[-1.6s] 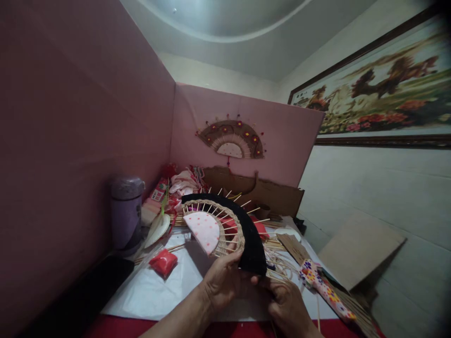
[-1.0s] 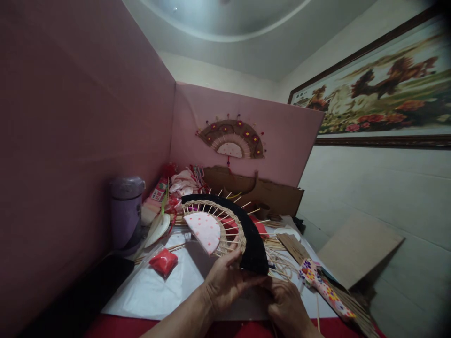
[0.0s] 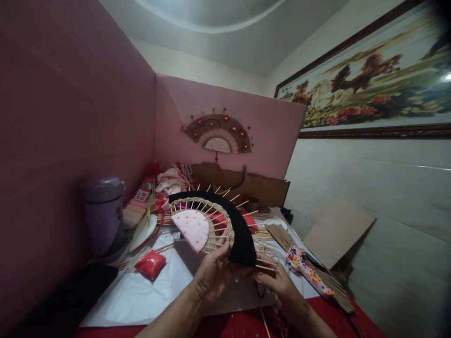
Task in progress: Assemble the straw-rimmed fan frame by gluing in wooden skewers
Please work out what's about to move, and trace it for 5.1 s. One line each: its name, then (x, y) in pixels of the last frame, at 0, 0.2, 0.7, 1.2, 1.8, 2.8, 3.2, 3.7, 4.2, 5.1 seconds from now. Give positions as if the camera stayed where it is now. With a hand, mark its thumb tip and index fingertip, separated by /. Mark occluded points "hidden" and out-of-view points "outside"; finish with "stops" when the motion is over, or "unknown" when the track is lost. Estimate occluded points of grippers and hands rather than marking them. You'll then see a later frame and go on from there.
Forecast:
left hand: (232, 244)/(230, 231) (232, 243)/(231, 229) (232, 244)/(230, 229) (230, 240)/(232, 231) (232, 242)/(229, 228) (233, 251)/(229, 229) (234, 251)/(227, 227) (237, 253)/(231, 228) (239, 251)/(236, 229) (238, 245)/(235, 224)
right hand: (253, 275)/(244, 255) (254, 274)/(244, 256) (252, 274)/(251, 269) (253, 275)/(256, 271) (252, 274)/(253, 273) (253, 274)/(254, 274) (253, 276)/(250, 273) (249, 271)/(243, 264) (248, 270)/(245, 271) (255, 248)/(241, 239)

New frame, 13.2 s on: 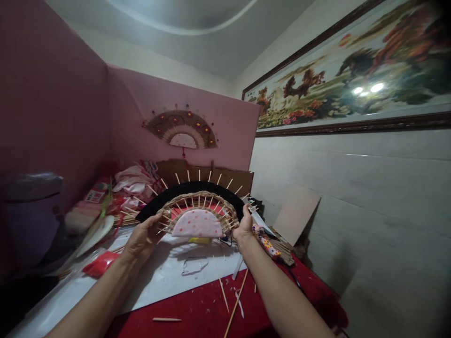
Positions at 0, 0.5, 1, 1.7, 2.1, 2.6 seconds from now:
straw-rimmed fan frame with black yarn band: (196, 207) (183, 205) stops
left hand: (161, 217)/(164, 213) (151, 211)/(156, 207) stops
right hand: (245, 200)/(233, 202) (232, 199)/(224, 204) (222, 205)/(221, 207) (221, 208)/(221, 210) stops

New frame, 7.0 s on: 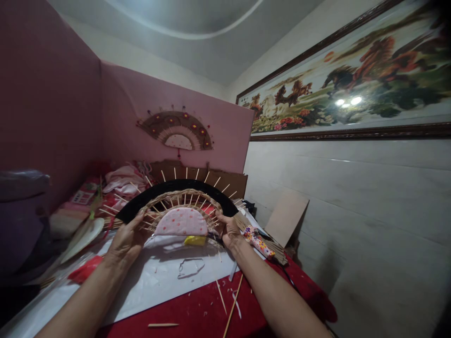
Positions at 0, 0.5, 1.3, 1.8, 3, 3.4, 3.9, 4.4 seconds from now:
straw-rimmed fan frame with black yarn band: (180, 207) (180, 206) (179, 208) (179, 208) (179, 210) (180, 210) (180, 211) (190, 198)
left hand: (147, 215)/(150, 210) (147, 215)/(150, 209) (146, 216)/(149, 211) (146, 216)/(149, 211) (142, 215)/(147, 212) (142, 216)/(146, 213) (136, 214)/(140, 212) (169, 215)/(174, 212)
right hand: (216, 212)/(217, 211) (217, 211)/(217, 211) (223, 206)/(219, 210) (222, 207)/(219, 211) (221, 207)/(217, 211) (222, 208)/(217, 211) (222, 206)/(218, 211) (229, 204)/(222, 207)

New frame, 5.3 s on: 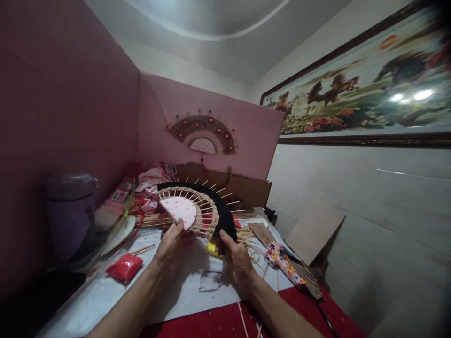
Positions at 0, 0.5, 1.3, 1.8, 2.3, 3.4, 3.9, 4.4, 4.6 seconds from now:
straw-rimmed fan frame with black yarn band: (195, 208) (191, 212) (185, 209) (184, 208) (185, 210) stops
floral-patterned hot glue gun: (281, 261) (281, 261) (281, 261) (281, 261) (275, 253) (283, 224) (219, 229) (220, 224) (223, 227)
left hand: (186, 219)/(191, 218) (205, 233)/(213, 238) (202, 230)/(205, 222) (201, 232)/(203, 221) (204, 236)/(205, 227) (201, 243)/(202, 234) (197, 239)/(198, 236) stops
right hand: (220, 230)/(217, 240) (209, 238)/(208, 255) (243, 247)/(241, 252) (266, 222)/(262, 225) (275, 262)/(278, 255) (276, 232)/(275, 237) (218, 231)/(225, 247) (223, 225)/(227, 241) (224, 226)/(227, 242)

